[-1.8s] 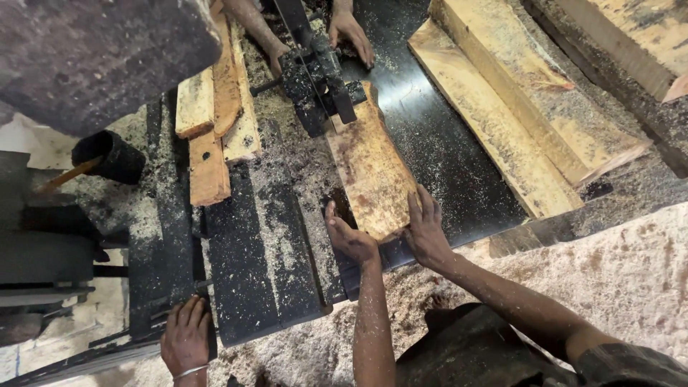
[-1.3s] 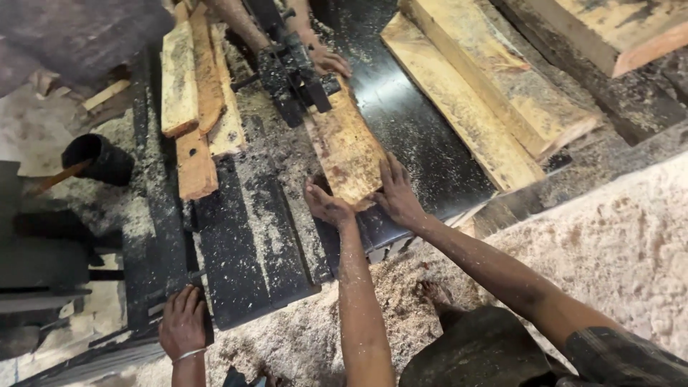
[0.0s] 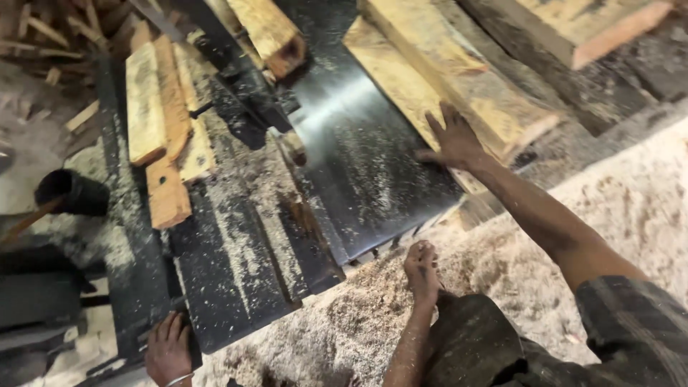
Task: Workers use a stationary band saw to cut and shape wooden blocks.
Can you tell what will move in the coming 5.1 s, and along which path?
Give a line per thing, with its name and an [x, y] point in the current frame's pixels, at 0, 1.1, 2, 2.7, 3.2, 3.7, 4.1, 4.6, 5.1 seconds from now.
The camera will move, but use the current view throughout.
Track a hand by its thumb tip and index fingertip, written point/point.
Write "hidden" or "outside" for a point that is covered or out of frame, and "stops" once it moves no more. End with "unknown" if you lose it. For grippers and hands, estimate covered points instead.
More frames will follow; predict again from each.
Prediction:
short wood block with a curved edge: [267, 32] [267, 32] [347, 75] [397, 292] [321, 263] [289, 228] [279, 241] [231, 209] [190, 196]
long pale wood plank: [414, 97] [345, 242] [122, 140] stops
left hand: [432, 245]/[434, 246] [400, 343]/[375, 326] [336, 222]/[309, 212] [416, 336]/[403, 308] [363, 318]/[334, 289] [335, 271]/[322, 249] [313, 268]/[309, 246] [297, 264]/[301, 238] [284, 234]/[288, 214]
right hand: [410, 154]/[424, 107] [367, 298]/[377, 256] [356, 109]/[366, 57] [418, 317]/[432, 252] [364, 269]/[376, 219] [340, 229]/[354, 183] [370, 267]/[382, 221] [371, 253]/[383, 211] [358, 224]/[369, 186]

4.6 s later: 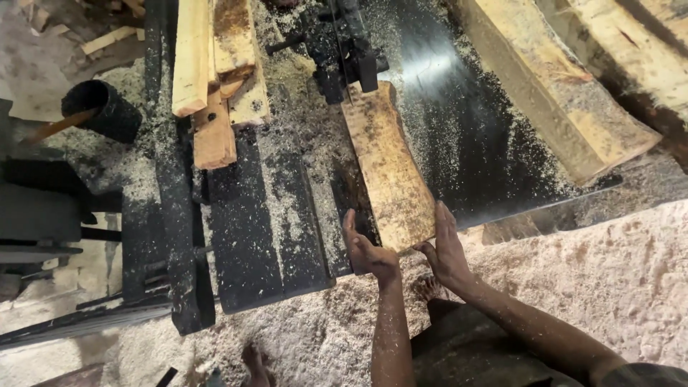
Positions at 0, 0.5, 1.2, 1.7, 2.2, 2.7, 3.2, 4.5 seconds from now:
short wood block with a curved edge: [387, 167] [382, 150] [367, 110] [528, 79] stops
long thick timber with a bark edge: [554, 88] [554, 88] [554, 88] [533, 80] [536, 69] [473, 192] [434, 297] [398, 169]
left hand: [352, 239]/[353, 213] [342, 205]/[343, 185] [315, 146]/[319, 135] [385, 208]/[369, 200] [457, 291]/[444, 275] [442, 294]/[443, 266] outside/[439, 367] [393, 238]/[371, 220]
right hand: [417, 245]/[442, 205] [410, 212]/[433, 175] [377, 160]/[396, 119] [526, 114]/[562, 60] [542, 135]/[581, 68] [471, 302]/[507, 246] [462, 381]/[480, 313] [409, 214]/[427, 174]

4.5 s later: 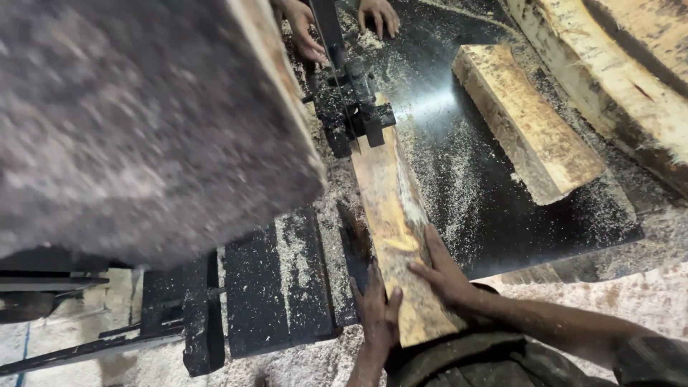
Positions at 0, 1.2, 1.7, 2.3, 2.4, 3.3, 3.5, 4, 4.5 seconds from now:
long thick timber with a bark edge: [400, 220] [384, 218] [382, 167] [380, 83] [391, 97] [451, 168] [446, 236] [427, 339] [410, 286]
left hand: [394, 288]/[374, 267] [372, 277]/[364, 261] [209, 315]/[205, 299] [229, 282]/[233, 274] [234, 283]/[235, 274] [204, 306]/[203, 292] [198, 304]/[201, 290] [203, 335]/[217, 314] [214, 345]/[206, 321]
right hand: [409, 265]/[429, 225] [420, 254]/[424, 221] [397, 184]/[414, 159] [456, 264]/[476, 241] [474, 293]/[499, 271] [443, 208]/[474, 160] [433, 284]/[461, 227] outside/[449, 335] [427, 369]/[450, 290]

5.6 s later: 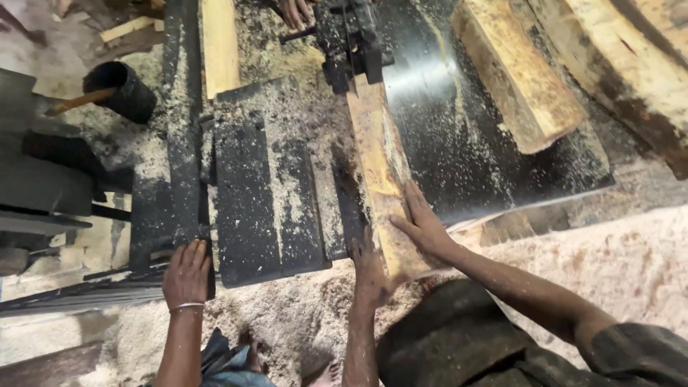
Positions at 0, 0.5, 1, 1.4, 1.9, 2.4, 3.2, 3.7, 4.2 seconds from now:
short wood block with a curved edge: [518, 73] [518, 73] [518, 73] [518, 73] [485, 95] [397, 212] [378, 165] [379, 155] [374, 143]
long thick timber with a bark edge: [387, 177] [386, 172] [379, 141] [369, 119] [469, 71] stops
left hand: [183, 270]/[186, 244] [195, 271]/[191, 245] [203, 277]/[198, 256] [197, 263]/[187, 243] [179, 265]/[203, 241] [183, 256]/[205, 231] [172, 266]/[203, 241] [180, 272]/[203, 249] [184, 274]/[193, 248]
right hand: [394, 224]/[411, 183] [419, 232]/[419, 217] [405, 167]/[404, 159] [387, 119]/[388, 110] [477, 129]/[518, 99] [397, 251]/[424, 198] [376, 194]/[402, 153] [410, 191]/[411, 177] [405, 170]/[404, 157]

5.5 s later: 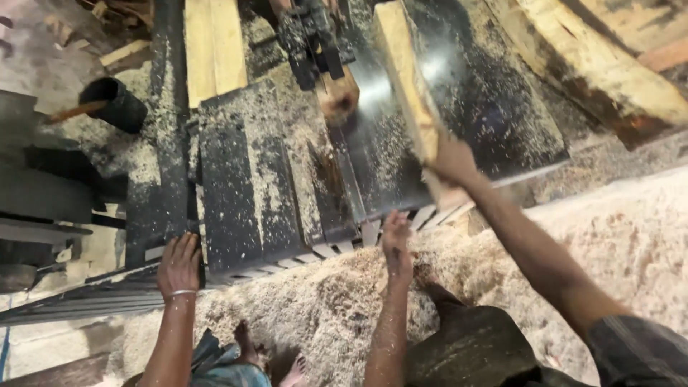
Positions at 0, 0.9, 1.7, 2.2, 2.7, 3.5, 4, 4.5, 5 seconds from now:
short wood block with a curved edge: [333, 81] [333, 81] [333, 81] [333, 81] [333, 81] [333, 81] [393, 107] [351, 232] [306, 160]
long thick timber with a bark edge: [417, 102] [358, 227] [359, 194] [353, 194] [347, 173] [321, 119] [405, 83] stops
left hand: [183, 267]/[196, 245] [159, 282]/[189, 251] [175, 264]/[170, 241] [162, 284]/[166, 254] [156, 281]/[175, 260] [157, 276]/[172, 256] [163, 243]/[177, 226] [177, 259]/[183, 227] [167, 261]/[181, 239]
right hand: [424, 166]/[434, 126] [370, 316]/[392, 244] [367, 263]/[380, 216] [400, 303]/[402, 267] [384, 254]/[387, 224] [379, 146]/[384, 105] [413, 169]/[449, 126] [378, 302]/[403, 245] [353, 237]/[381, 187]

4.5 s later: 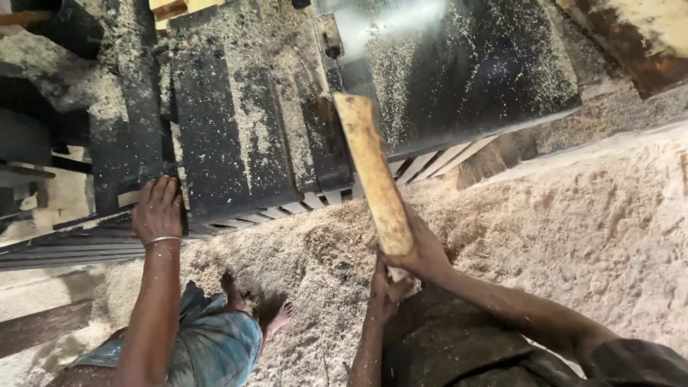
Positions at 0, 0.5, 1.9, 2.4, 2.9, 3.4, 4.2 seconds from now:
short wood block with a curved edge: [376, 183] [351, 108] [336, 67] [327, 36] hidden hidden [487, 5]
long thick timber with a bark edge: outside outside outside outside [420, 55] [383, 201] [345, 116]
left hand: [156, 213]/[160, 177] [145, 215]/[159, 191] [136, 231]/[153, 210] [143, 223]/[149, 194] [143, 193]/[152, 171] [146, 209]/[141, 180] [153, 216]/[150, 193]
right hand: [381, 257]/[407, 198] [354, 190]/[385, 135] [369, 87]/[363, 83] [348, 49]/[350, 51] [420, 131]/[431, 88] [394, 282]/[414, 225] [355, 167]/[369, 129]

